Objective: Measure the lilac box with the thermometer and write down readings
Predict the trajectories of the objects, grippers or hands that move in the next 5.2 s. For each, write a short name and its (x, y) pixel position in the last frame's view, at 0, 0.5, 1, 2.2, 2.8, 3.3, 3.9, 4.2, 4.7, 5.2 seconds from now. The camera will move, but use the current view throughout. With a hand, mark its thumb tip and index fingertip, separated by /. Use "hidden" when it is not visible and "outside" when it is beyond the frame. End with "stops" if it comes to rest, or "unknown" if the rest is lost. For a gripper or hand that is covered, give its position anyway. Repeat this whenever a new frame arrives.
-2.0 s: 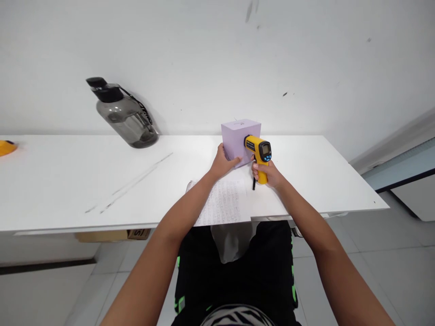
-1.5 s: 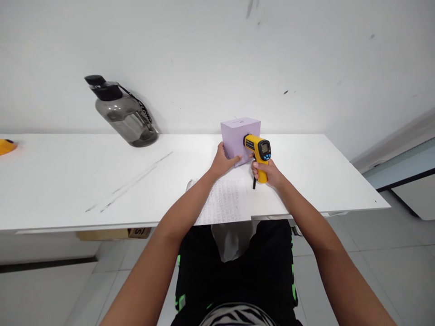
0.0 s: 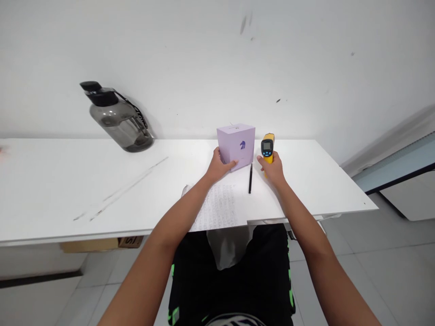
yellow infrared thermometer: (268, 148) (269, 148) (274, 149) (265, 152) (264, 154) (263, 155) (274, 138) (279, 136) (289, 139) (288, 138)
right hand: (256, 156)/(265, 153) (259, 156)/(268, 149) (265, 154)/(271, 151) (261, 161)/(267, 153) (261, 162)/(265, 156) (261, 162)/(265, 156) (271, 151)/(275, 142) (277, 151)/(281, 138) (288, 151)/(295, 138) (286, 149)/(291, 135)

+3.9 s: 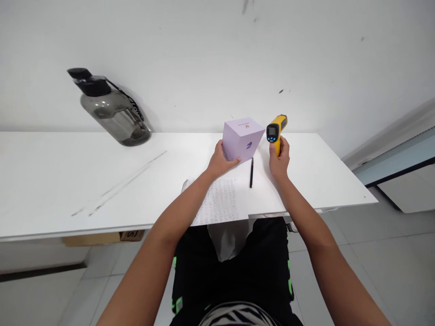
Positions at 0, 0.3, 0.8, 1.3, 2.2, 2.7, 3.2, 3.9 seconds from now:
lilac box: (242, 140) (242, 140) (242, 140) (242, 139) (242, 140) (241, 139) (233, 136) (222, 131)
yellow infrared thermometer: (276, 131) (282, 129) (291, 132) (291, 131) (269, 138) (267, 143) (266, 145) (267, 150)
black pen: (251, 173) (251, 173) (251, 173) (251, 173) (251, 173) (251, 173) (251, 173) (243, 164)
right hand: (273, 144)/(277, 135) (278, 145)/(283, 132) (290, 144)/(297, 131) (288, 143)/(293, 128) (269, 147)/(271, 140) (267, 152)/(268, 146) (262, 153)/(263, 149) (252, 160)/(246, 156)

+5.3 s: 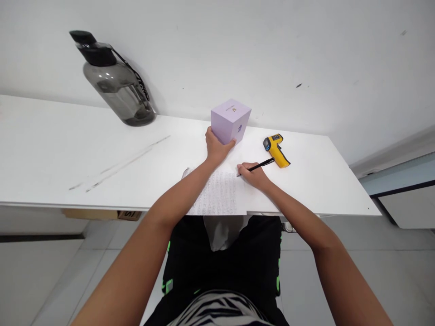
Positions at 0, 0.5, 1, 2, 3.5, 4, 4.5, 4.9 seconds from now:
black pen: (256, 167) (257, 166) (257, 165) (257, 165) (256, 164) (259, 167) (241, 174) (241, 174)
right hand: (235, 165)/(239, 176) (235, 165)/(241, 176) (236, 165)/(242, 176) (237, 164)/(242, 175) (236, 165)/(245, 176) (249, 152)/(249, 153) (254, 154)/(250, 149) (265, 153)/(277, 150)

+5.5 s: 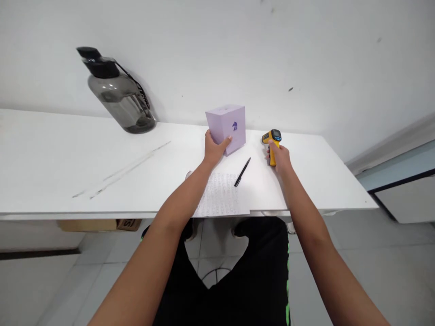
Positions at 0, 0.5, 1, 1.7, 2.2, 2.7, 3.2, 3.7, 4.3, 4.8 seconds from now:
yellow infrared thermometer: (273, 141) (250, 134) (245, 138) stops
right hand: (267, 139)/(270, 146) (238, 143)/(242, 139) (237, 150)/(238, 144) (240, 152)/(239, 146) (239, 153)/(239, 146) (240, 152)/(240, 146) stops

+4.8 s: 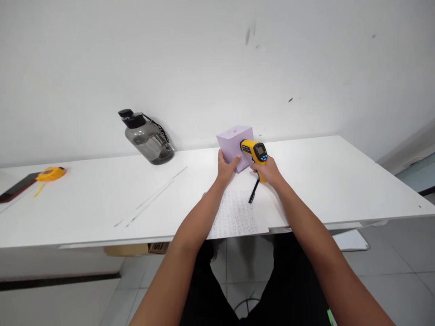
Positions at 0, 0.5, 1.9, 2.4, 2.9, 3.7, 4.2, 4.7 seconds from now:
lilac box: (235, 147) (238, 147) (237, 145) (242, 145) (247, 144) stops
yellow infrared thermometer: (256, 153) (285, 146) (279, 159) stops
black pen: (254, 189) (254, 189) (244, 177) (280, 191) (271, 185) stops
right hand: (251, 165)/(253, 160) (282, 149)/(290, 146) (260, 175)/(257, 177) (261, 180)/(259, 187) (251, 185)/(260, 194) stops

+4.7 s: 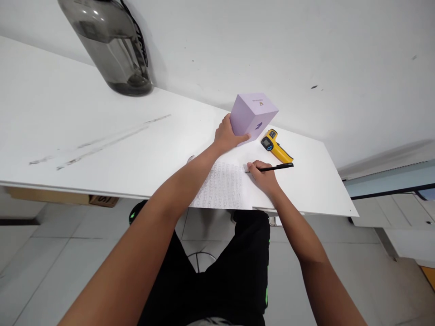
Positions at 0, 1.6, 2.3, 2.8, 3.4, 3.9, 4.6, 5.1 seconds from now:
lilac box: (252, 117) (248, 118) (243, 116) stops
yellow infrared thermometer: (275, 146) (275, 146) (268, 141) (285, 128) (269, 133) stops
black pen: (271, 168) (259, 160) (238, 161) stops
left hand: (250, 137)/(237, 115) (248, 136)/(232, 117) (245, 124)/(230, 116) (245, 124)/(230, 115) (247, 126)/(231, 115) stops
right hand: (245, 163)/(251, 174) (250, 145)/(248, 144) (264, 150)/(270, 142) (279, 133)/(277, 128) (254, 141)/(257, 134) stops

